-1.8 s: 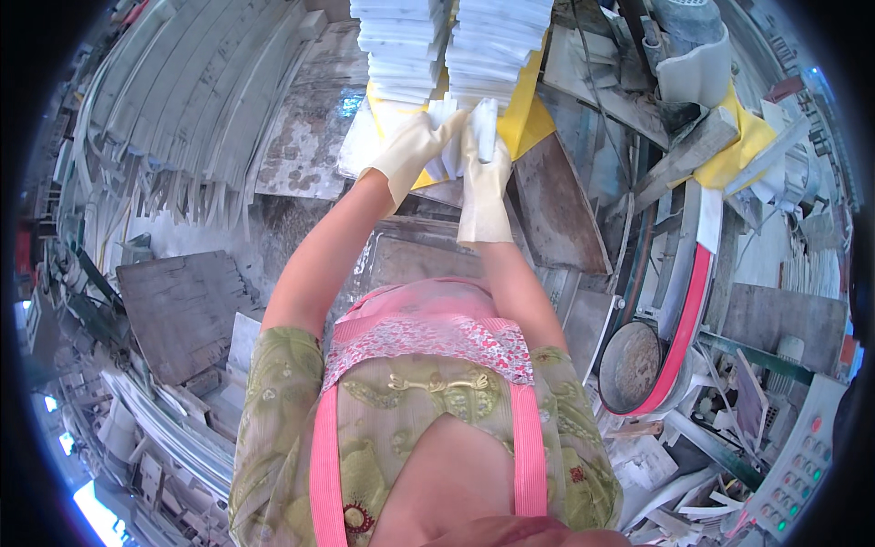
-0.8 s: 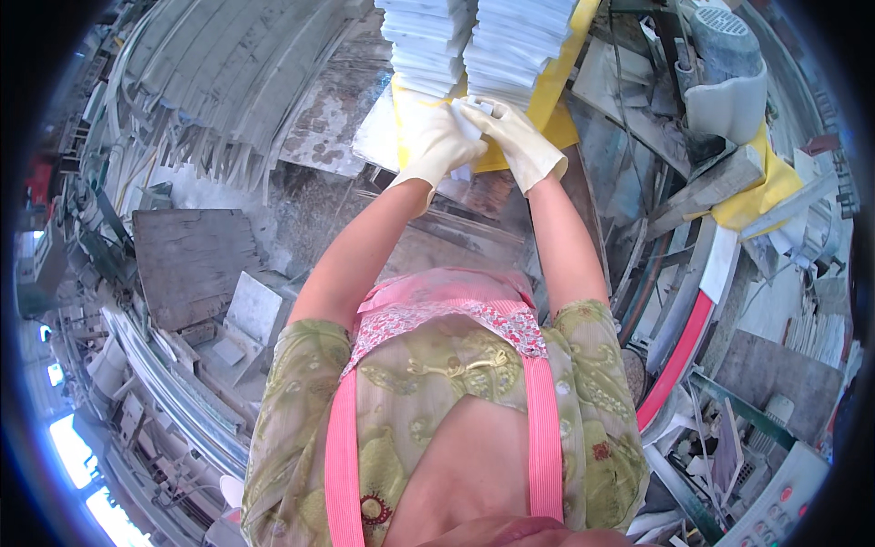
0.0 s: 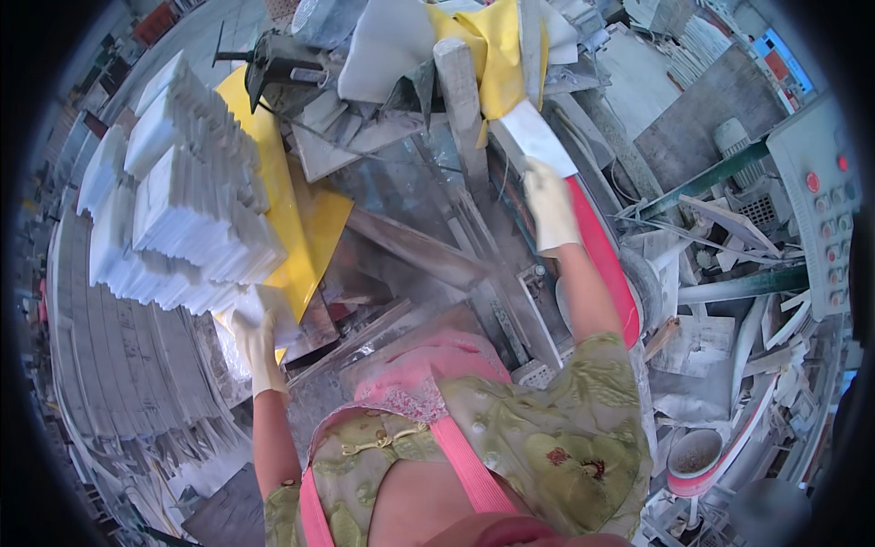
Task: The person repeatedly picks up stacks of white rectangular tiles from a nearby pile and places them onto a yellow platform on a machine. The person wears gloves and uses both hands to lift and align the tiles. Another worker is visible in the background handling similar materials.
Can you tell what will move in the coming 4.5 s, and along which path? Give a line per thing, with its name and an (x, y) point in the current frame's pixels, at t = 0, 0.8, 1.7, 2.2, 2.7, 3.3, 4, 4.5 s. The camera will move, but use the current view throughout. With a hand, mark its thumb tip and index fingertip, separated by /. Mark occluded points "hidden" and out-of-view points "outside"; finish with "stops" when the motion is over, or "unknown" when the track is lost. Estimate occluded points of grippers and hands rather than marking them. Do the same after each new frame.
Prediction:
small bunch of white tiles: (550, 153) (533, 133) (526, 126) (530, 130) (418, 193) (283, 295) hidden hidden
left hand: (269, 312)/(240, 305) (272, 324)/(232, 322) (281, 312)/(246, 315) (277, 319)/(239, 317) (279, 294)/(247, 292) (275, 292)/(262, 297) (287, 317)/(241, 311) (289, 323)/(234, 326)
right hand: (517, 174)/(513, 161) (543, 161)/(541, 138) (535, 161)/(516, 130) (535, 153)/(526, 130) (441, 180)/(435, 170) (295, 309)/(291, 276) (307, 350)/(278, 271) (315, 358)/(275, 292)

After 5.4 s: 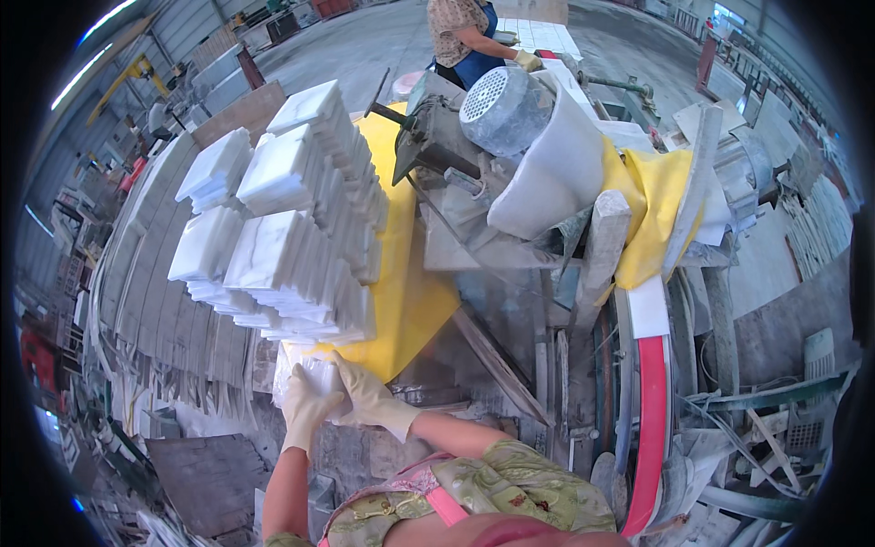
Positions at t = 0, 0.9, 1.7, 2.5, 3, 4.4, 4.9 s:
small bunch of white tiles: (649, 315) (649, 315) (654, 331) (650, 334) (648, 309) (652, 344) (651, 351)
left hand: (340, 396)/(293, 368) (340, 384)/(302, 370) (339, 384)/(301, 368) (327, 380)/(287, 359) (324, 382)/(282, 361) (319, 396)/(276, 372) (322, 394)/(277, 373)
right hand: (341, 420)/(338, 347) (487, 346)/(491, 326) (637, 340)/(666, 334) (634, 350)/(650, 339) (628, 312)/(657, 297) (616, 317)/(650, 301) (616, 321)/(651, 308)

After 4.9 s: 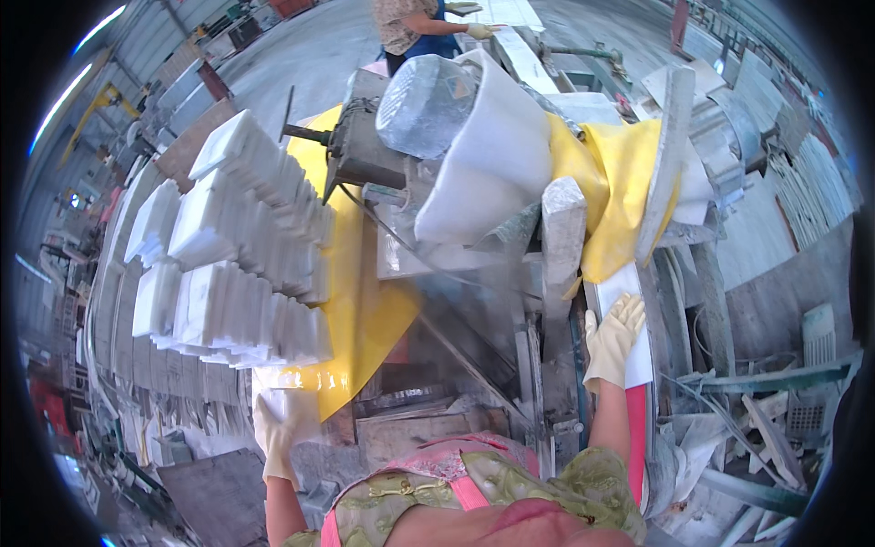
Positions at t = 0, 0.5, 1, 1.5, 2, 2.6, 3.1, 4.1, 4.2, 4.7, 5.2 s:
small bunch of white tiles: (629, 345) (630, 347) (631, 351) (633, 355) (633, 361) (633, 365) (632, 387) (628, 402) (630, 403) (634, 397) (635, 381)
left hand: (298, 413)/(255, 396) (301, 414)/(259, 396) (301, 411)/(259, 394) (302, 408)/(259, 390) (303, 406)/(261, 390) (302, 402)/(263, 389) (305, 396)/(271, 389) (309, 404)/(270, 390) stops

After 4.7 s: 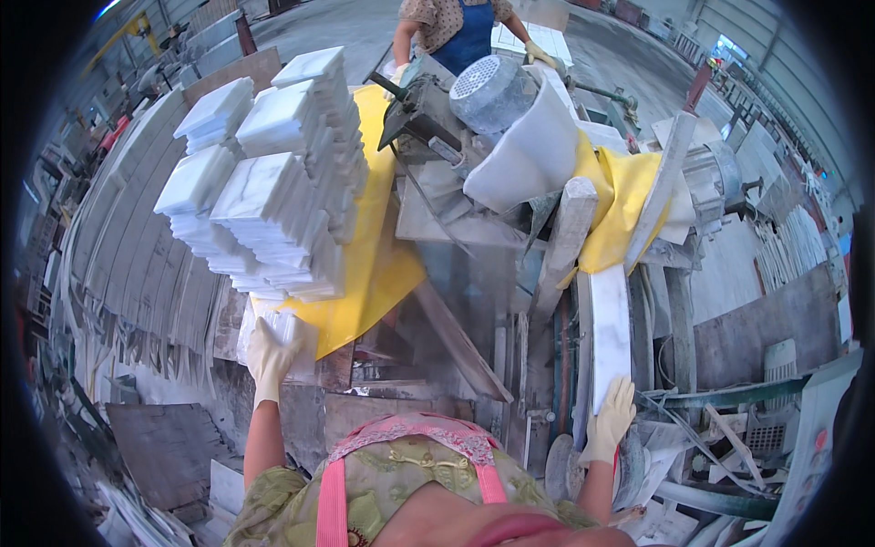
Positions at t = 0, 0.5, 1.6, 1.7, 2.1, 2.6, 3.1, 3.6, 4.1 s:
small bunch of white tiles: (612, 380) (616, 363) (612, 332) (553, 327) (336, 323) (327, 324) (311, 323) hidden hidden
right hand: (595, 411)/(619, 377) (606, 385)/(624, 357) (597, 337)/(607, 333) (558, 327)/(556, 327) (336, 322)/(343, 320) (302, 341)/(326, 327) (304, 376)/(318, 331) (291, 315)/(298, 311) (300, 320)/(303, 303)

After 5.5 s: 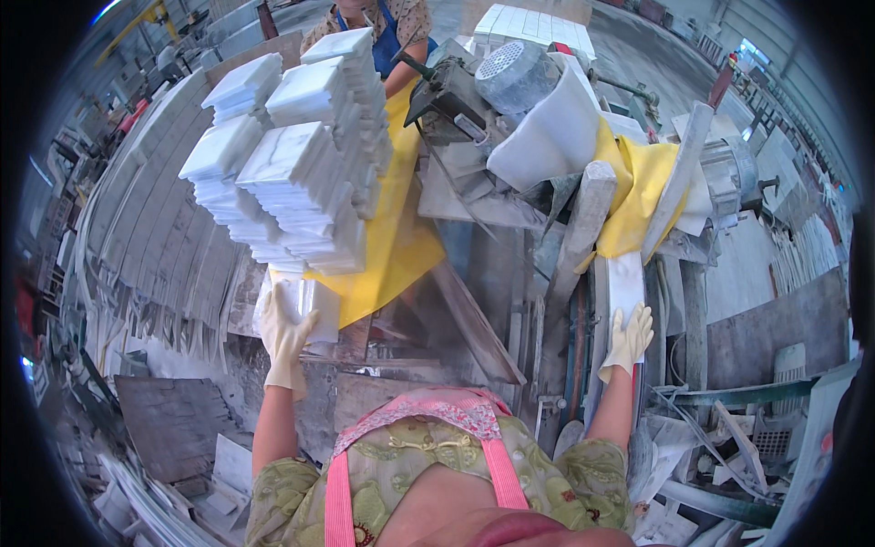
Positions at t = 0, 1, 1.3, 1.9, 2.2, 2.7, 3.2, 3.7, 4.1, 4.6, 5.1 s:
small bunch of white tiles: (628, 312) (626, 328) (627, 303) (628, 296) (626, 324) (617, 398) (617, 369) (635, 337) (335, 314) (277, 319) hidden
left hand: (314, 316)/(277, 285) (306, 309)/(273, 281) (299, 306)/(267, 280) (298, 308)/(265, 281) (299, 306)/(268, 280) (304, 300)/(272, 274) (306, 303)/(272, 276) (317, 309)/(279, 279) (327, 306)/(288, 282) (319, 302)/(289, 276) (338, 325)/(285, 282)
right hand: (619, 312)/(643, 304) (616, 321)/(642, 313) (613, 283)/(635, 277) (608, 275)/(630, 266) (609, 310)/(631, 296) (611, 411)/(628, 381) (612, 383)/(630, 347) (627, 347)/(642, 337) (396, 290)/(393, 291) (319, 313)/(340, 292) (346, 315)/(348, 286)

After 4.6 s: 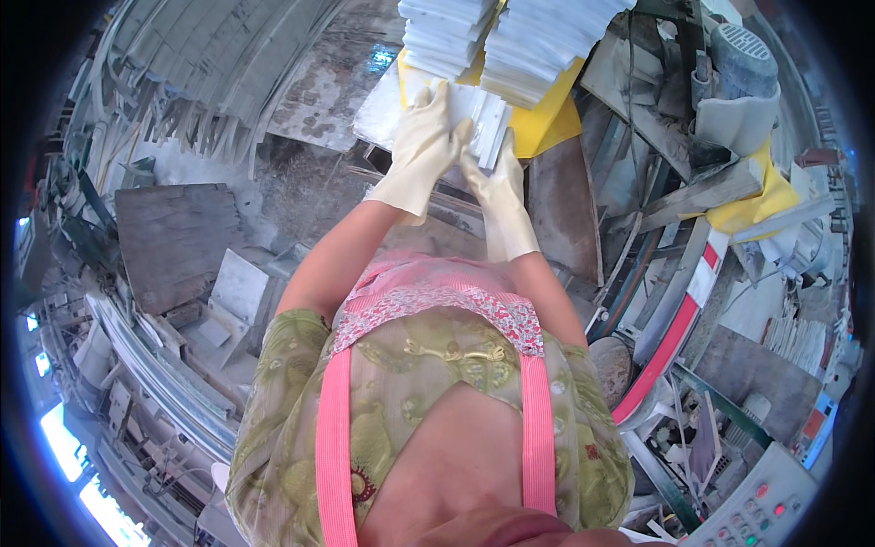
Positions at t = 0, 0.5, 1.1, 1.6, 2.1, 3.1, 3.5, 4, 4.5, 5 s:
stack of white marble tiles: (463, 114) (464, 119) (450, 125) (451, 131) (453, 130) (452, 110) (458, 120) (474, 117) (463, 127) (443, 137)
left hand: (471, 123)/(437, 80) (485, 157)/(434, 85) (473, 159)/(413, 93) (431, 132)/(390, 131) (416, 145)/(398, 126) (490, 152)/(407, 91) (483, 148)/(424, 79) (491, 134)/(439, 79) (465, 118)/(433, 74) (423, 132)/(425, 83)
right hand: (475, 137)/(490, 121) (486, 148)/(491, 118) (453, 109)/(435, 93) (451, 106)/(430, 97) (476, 97)/(440, 91) (462, 92)/(439, 91) (465, 94)/(443, 91) (501, 90)/(477, 82) (502, 112)/(470, 113) (466, 128)/(478, 121)

